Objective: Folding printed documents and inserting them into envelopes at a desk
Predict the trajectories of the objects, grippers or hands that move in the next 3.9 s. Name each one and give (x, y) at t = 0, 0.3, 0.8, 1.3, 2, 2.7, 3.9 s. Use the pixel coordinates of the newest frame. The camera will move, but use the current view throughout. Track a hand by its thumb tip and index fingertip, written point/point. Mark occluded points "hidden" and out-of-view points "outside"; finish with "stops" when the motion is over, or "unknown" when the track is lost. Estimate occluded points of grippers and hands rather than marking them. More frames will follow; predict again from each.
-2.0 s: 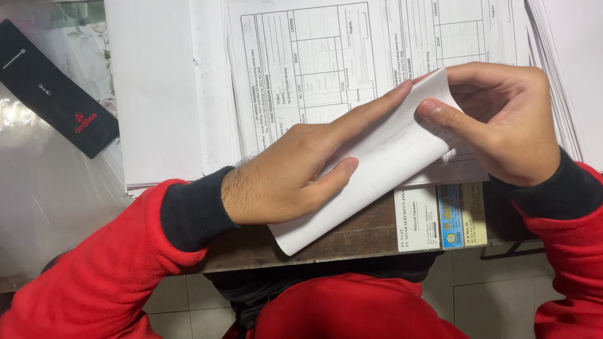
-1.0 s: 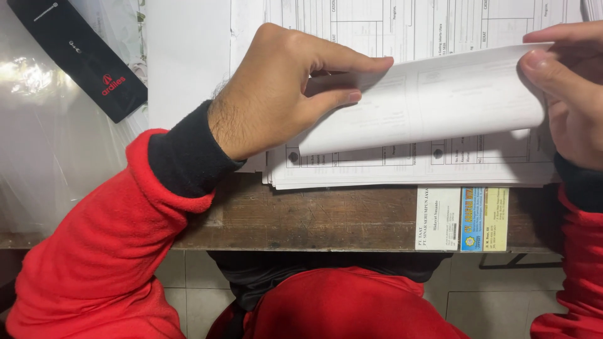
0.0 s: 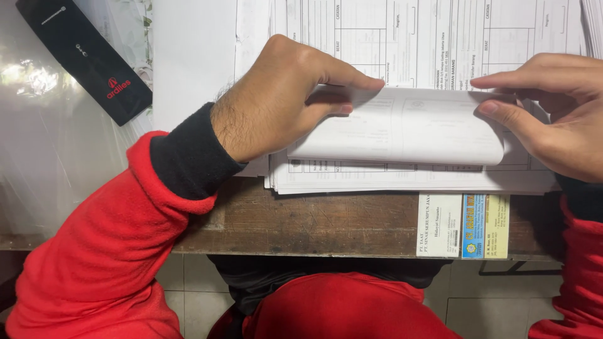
folded white printed form: (399, 125) (397, 127) (399, 125) (396, 120) (397, 118) (391, 116) (390, 118)
left hand: (349, 108)/(380, 81) (352, 110)/(380, 83) (350, 111)/(376, 83) (346, 109)/(372, 86) (337, 99)/(353, 99) (358, 150)/(377, 118) (362, 143)/(376, 113)
right hand: (478, 100)/(478, 80) (478, 104)/(474, 87) (482, 98)/(464, 82) (473, 89)/(453, 75) (472, 89)/(449, 73) unknown

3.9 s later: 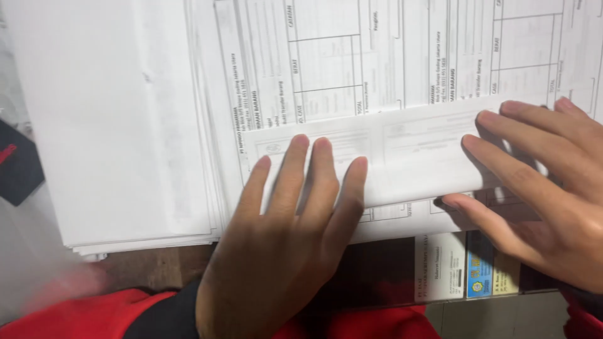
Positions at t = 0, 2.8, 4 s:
left hand: (344, 211)/(360, 164) (348, 220)/(329, 157) (308, 204)/(317, 174)
right hand: (451, 202)/(475, 141) (455, 202)/(476, 148) (424, 196)/(459, 136)

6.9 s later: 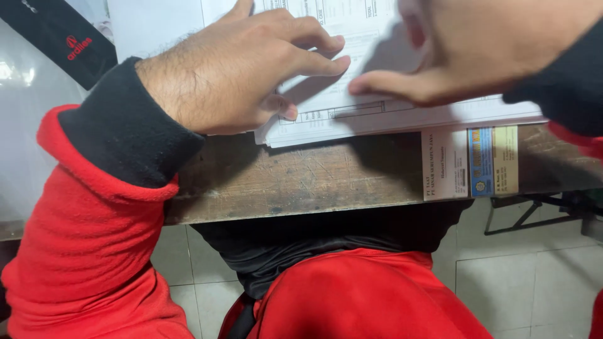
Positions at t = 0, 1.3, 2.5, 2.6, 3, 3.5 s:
folded white printed form: (363, 64) (388, 32) outside outside (406, 61) outside
left hand: (289, 116)/(337, 69) (329, 111)/(335, 52) (326, 60)/outside (325, 61)/outside (335, 51)/outside outside
right hand: (342, 110)/(425, 72) (450, 96)/(457, 42) (441, 66)/outside (438, 70)/outside (493, 54)/(481, 49) (471, 127)/(452, 48)

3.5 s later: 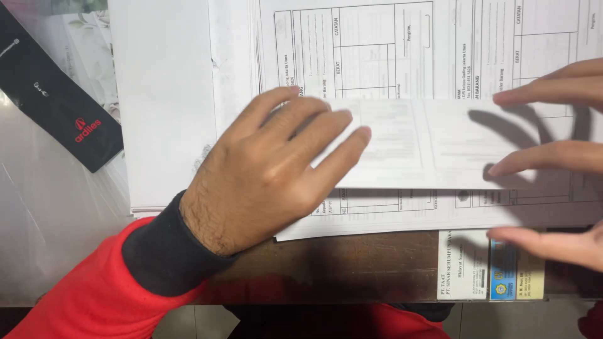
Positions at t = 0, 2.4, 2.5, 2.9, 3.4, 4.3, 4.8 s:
folded white printed form: (424, 144) (385, 256) (385, 256) (385, 256) (400, 246) (475, 253) (475, 253)
white peel-and-seal envelope: hidden (560, 79) (530, 83) (406, 59) (306, 114) (389, 175) (388, 152)
left hand: (329, 120)/(356, 133) (347, 171)/(348, 113) (347, 164)/(346, 104) (225, 120)/(214, 76) (251, 63)/(189, 3) (381, 272)/(400, 122) (371, 199)/(396, 119)
right hand: (501, 255)/(485, 170) outside outside/(593, 73) (500, 84)/(511, 93) (411, 185)/(446, 140) (425, 161)/(442, 95) (457, 122)/(478, 152)

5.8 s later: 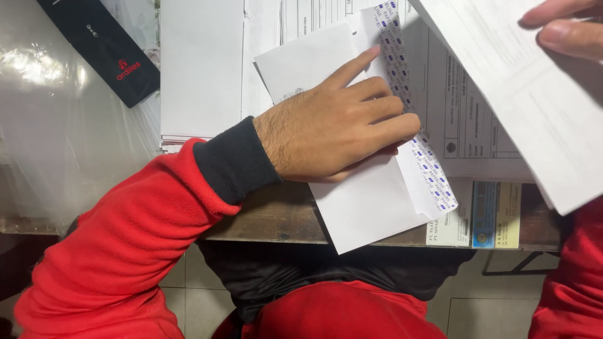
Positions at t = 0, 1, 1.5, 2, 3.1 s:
folded white printed form: (528, 80) (456, 132) (448, 127) (448, 119) hidden
white peel-and-seal envelope: (349, 137) (359, 156) (349, 145) (349, 140) (360, 133)
left hand: (396, 144)/(405, 131) (409, 155)/(407, 155) (409, 139)/(398, 142) (406, 137)/(398, 138) (431, 185)/(433, 143)
right hand: (509, 42)/(496, 34) (446, 93)/(426, 86) (451, 69)/(432, 76) (463, 66)/(470, 95) (435, 120)/(446, 83)

